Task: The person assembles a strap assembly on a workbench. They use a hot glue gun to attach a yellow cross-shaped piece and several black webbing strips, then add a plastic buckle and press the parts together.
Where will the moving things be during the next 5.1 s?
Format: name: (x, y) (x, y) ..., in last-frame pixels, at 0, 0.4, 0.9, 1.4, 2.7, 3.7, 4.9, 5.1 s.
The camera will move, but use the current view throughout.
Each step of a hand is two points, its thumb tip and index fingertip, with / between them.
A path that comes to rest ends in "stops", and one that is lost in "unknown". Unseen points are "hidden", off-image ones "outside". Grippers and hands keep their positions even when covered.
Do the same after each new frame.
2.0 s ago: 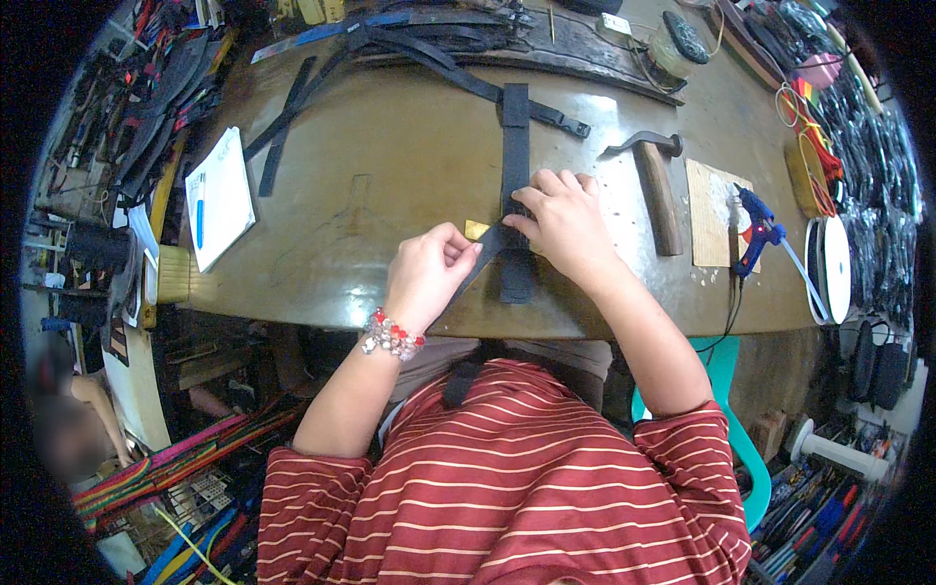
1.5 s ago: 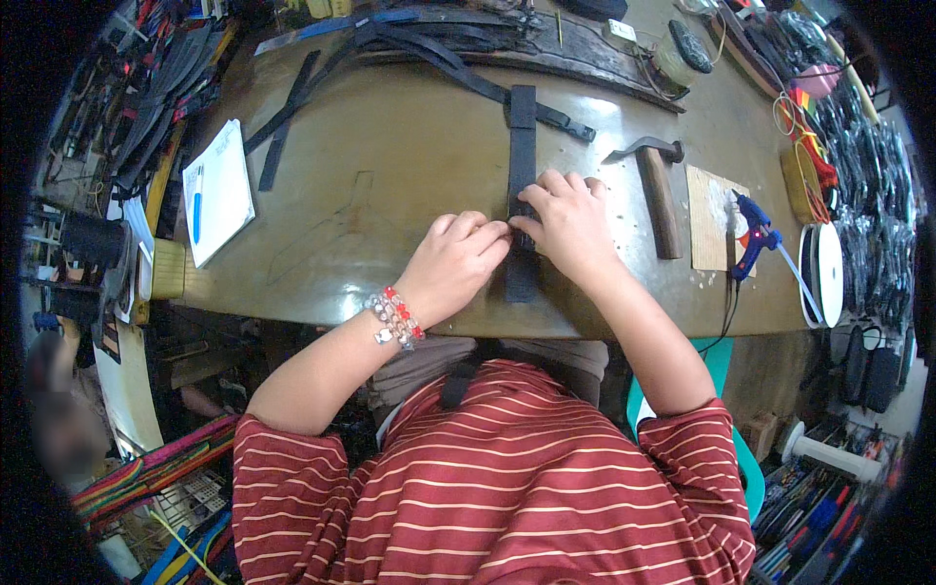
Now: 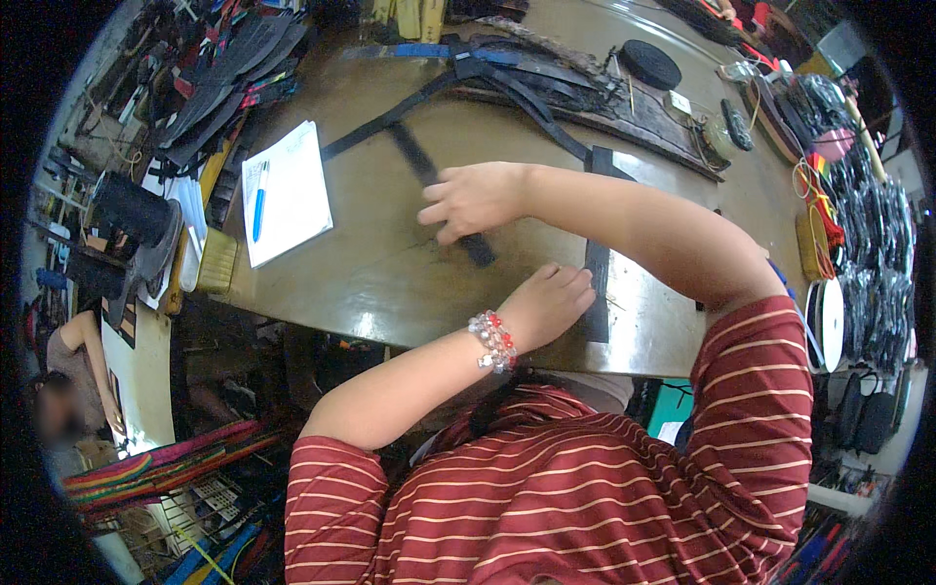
black webbing strip: (439, 190) (631, 174) (643, 312) (643, 313) (659, 325) (659, 325) (659, 325) (668, 332)
blue hot glue gun: (776, 287) (776, 287) (776, 287) (776, 287) (789, 264) (653, 263) (776, 289) (776, 289)
left hand: (574, 306)/(580, 295) (567, 304)/(575, 292) (556, 308)/(573, 287) (546, 309)/(575, 286) (555, 305)/(591, 287) (567, 305)/(598, 289) (554, 302)/(593, 289) (565, 303)/(594, 290)
right hand: (464, 231)/(448, 237) (639, 234)/(625, 175) (618, 308)/(616, 291) (614, 304)/(611, 288) (781, 263)/(788, 276) (637, 290)/(661, 269) (717, 313)/(728, 307) (617, 315)/(619, 302)

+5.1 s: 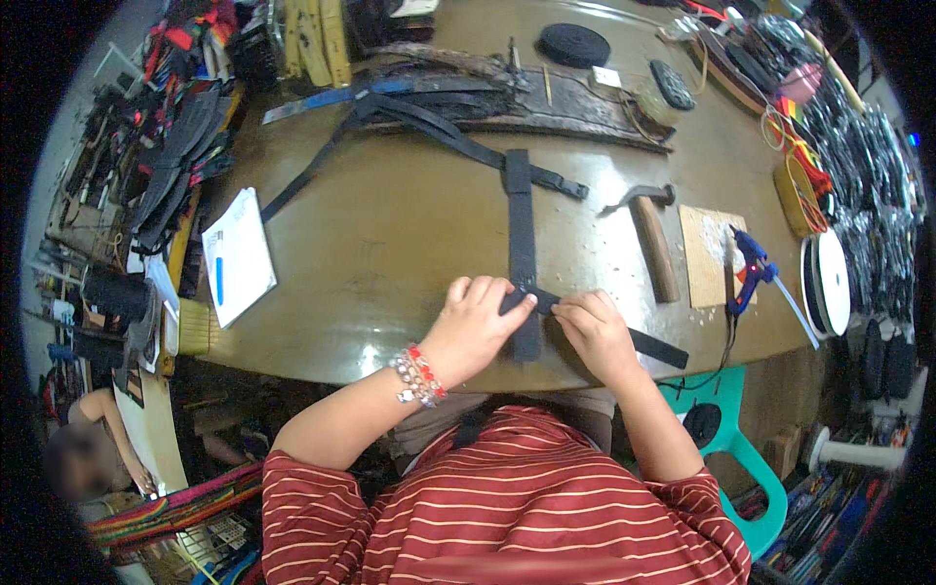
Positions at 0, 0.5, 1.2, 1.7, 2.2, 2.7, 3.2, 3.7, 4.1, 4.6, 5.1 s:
black webbing strip: (622, 335) (620, 333) (621, 334) (618, 330) (619, 331) (617, 333) (615, 331) (601, 325) stops
blue hot glue gun: (753, 263) (753, 263) (753, 263) (753, 263) (753, 263) (753, 263) (753, 263) (753, 263) (767, 229) (584, 305) (578, 267)
left hand: (502, 321)/(533, 302) (455, 112)/(447, 103) (452, 110)/(443, 98) (503, 252)/(494, 251) (491, 300)/(487, 303) (498, 307)/(486, 309) (501, 304)/(487, 303) (497, 331)/(507, 305) (497, 336)/(504, 308) (506, 329)/(506, 318) (508, 329)/(506, 318)
right hand: (567, 323)/(565, 310) (562, 325)/(560, 315) (561, 327)/(549, 311) (557, 328)/(544, 309) (557, 325)/(542, 304) (554, 321)/(533, 286) (555, 321)/(527, 286) (659, 295)/(670, 278) (755, 239)/(770, 236) (584, 326)/(615, 304) (577, 292)/(602, 266)

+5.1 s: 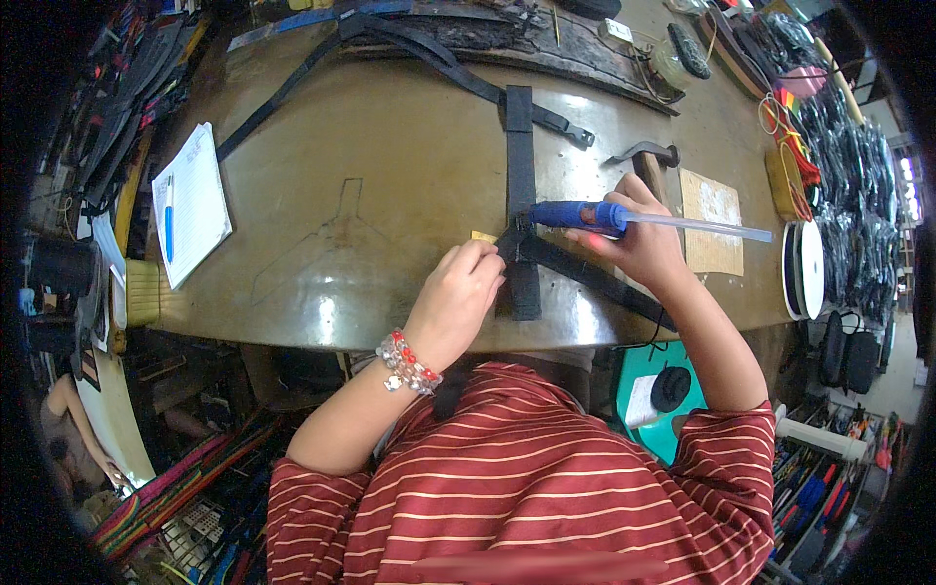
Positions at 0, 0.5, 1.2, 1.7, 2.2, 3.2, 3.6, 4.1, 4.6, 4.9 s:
black webbing strap assembly: (521, 202) (521, 202) (521, 202) (525, 209) (521, 204) (520, 190) (520, 202) (393, 193) (374, 189) (371, 188)
black webbing strip: (597, 278) (597, 278) (597, 278) (597, 278) (625, 294) (636, 294) (602, 277) (487, 263) (434, 249) (428, 246)
blue hot glue gun: (585, 218) (598, 246) (769, 238) (751, 272) stops
wooden-handled hammer: (648, 173) (648, 173) (648, 173) (648, 173) (648, 173) (648, 173) (652, 188) (510, 208) (442, 235) (436, 243)
left hand: (499, 281)/(498, 269) (501, 282)/(499, 271) (480, 278)/(479, 267) (494, 315)/(510, 286) (511, 212)/(500, 208) (502, 207)/(500, 202) (511, 246)/(511, 228) (386, 242)/(379, 222) (364, 261)/(349, 252) (363, 261)/(349, 253)
right hand: (577, 244)/(604, 219) (591, 272)/(617, 248) (742, 232)/(746, 232) (620, 287)/(629, 277) (545, 279)/(540, 266) (533, 265)/(518, 242) (644, 195)/(659, 159) (529, 238)/(521, 182) (448, 268)/(416, 222) (447, 273)/(415, 223)

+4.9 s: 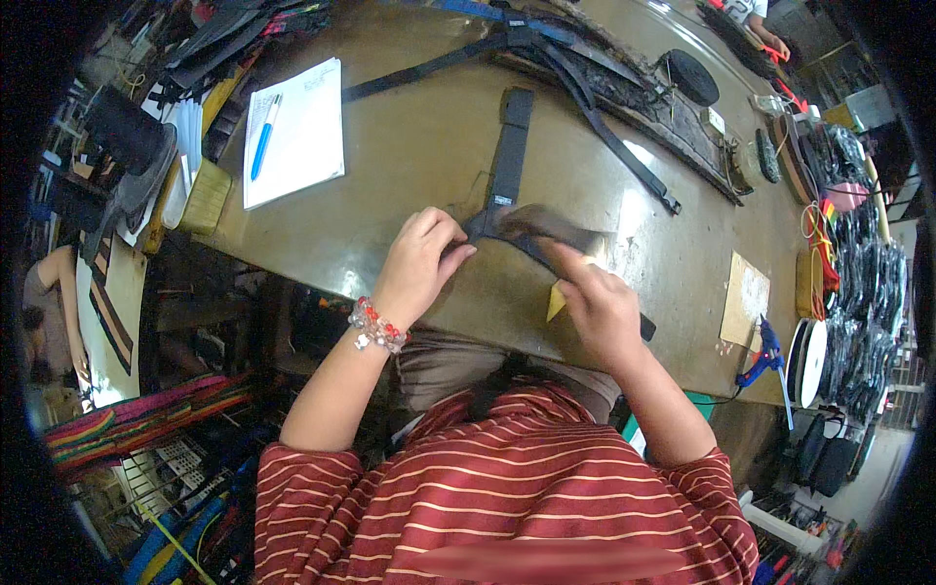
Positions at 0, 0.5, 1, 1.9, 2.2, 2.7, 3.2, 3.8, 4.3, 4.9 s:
black webbing strap assembly: (503, 187) (500, 193) (498, 204) (501, 69) (475, 235) (189, 223) (507, 55) outside hidden hidden
black webbing strip: (544, 256) (551, 254) (630, 307) (604, 124) (588, 291) (468, 342) (570, 99) hidden hidden hidden
black strap assembly with buckle: (518, 37) (518, 37) (518, 37) (518, 37) (518, 37) (518, 37) (518, 37) outside hidden hidden
wooden-handled hammer: (563, 256) (555, 198) (523, 192) (691, 251) (703, 263) stops
left hand: (466, 250)/(455, 238) (461, 254)/(482, 234) (459, 250)/(478, 231) (527, 43)/(536, 17) (494, 207)/(507, 187) (133, 92)/(140, 38) (509, 46)/(483, 41) outside unknown
right hand: (549, 284)/(546, 233) (555, 232)/(562, 174) (526, 236)/(531, 179) (686, 279)/(702, 250) (649, 266)/(691, 220) (545, 405)/(519, 338) (604, 144)/(610, 122) (677, 191)/(678, 175) (653, 190)/(650, 178) (655, 198)/(653, 191)

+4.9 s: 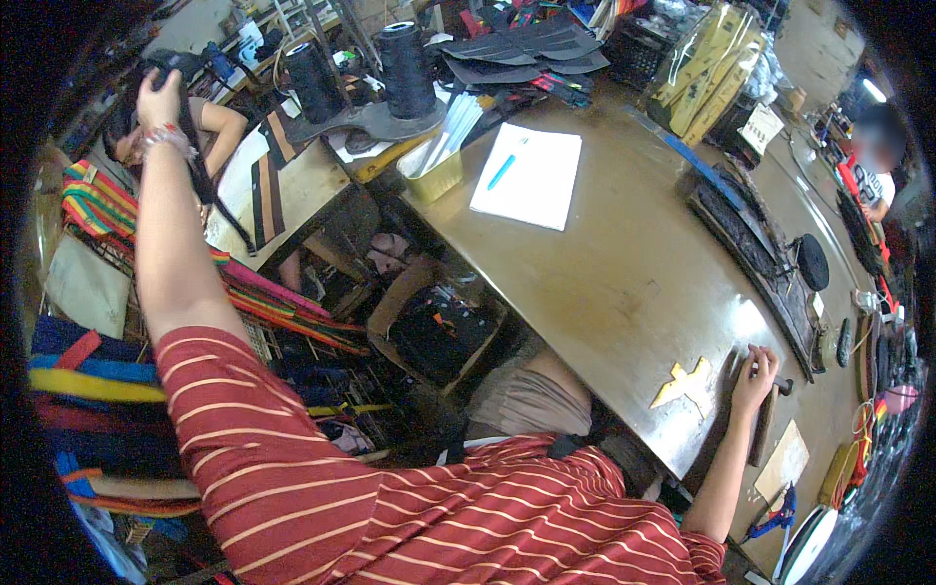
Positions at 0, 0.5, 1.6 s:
black webbing strap assembly: (175, 102) (284, 187) hidden
black strap assembly with buckle: (183, 124) (279, 189) hidden
yellow cross-shaped piece: (684, 385) (684, 385) (655, 488)
left hand: (175, 69)/(155, 70) (276, 170)/(278, 178) (565, 395)/(572, 398)
right hand: (751, 355)/(752, 348) (745, 363)/(748, 354) (660, 490)/(653, 489)

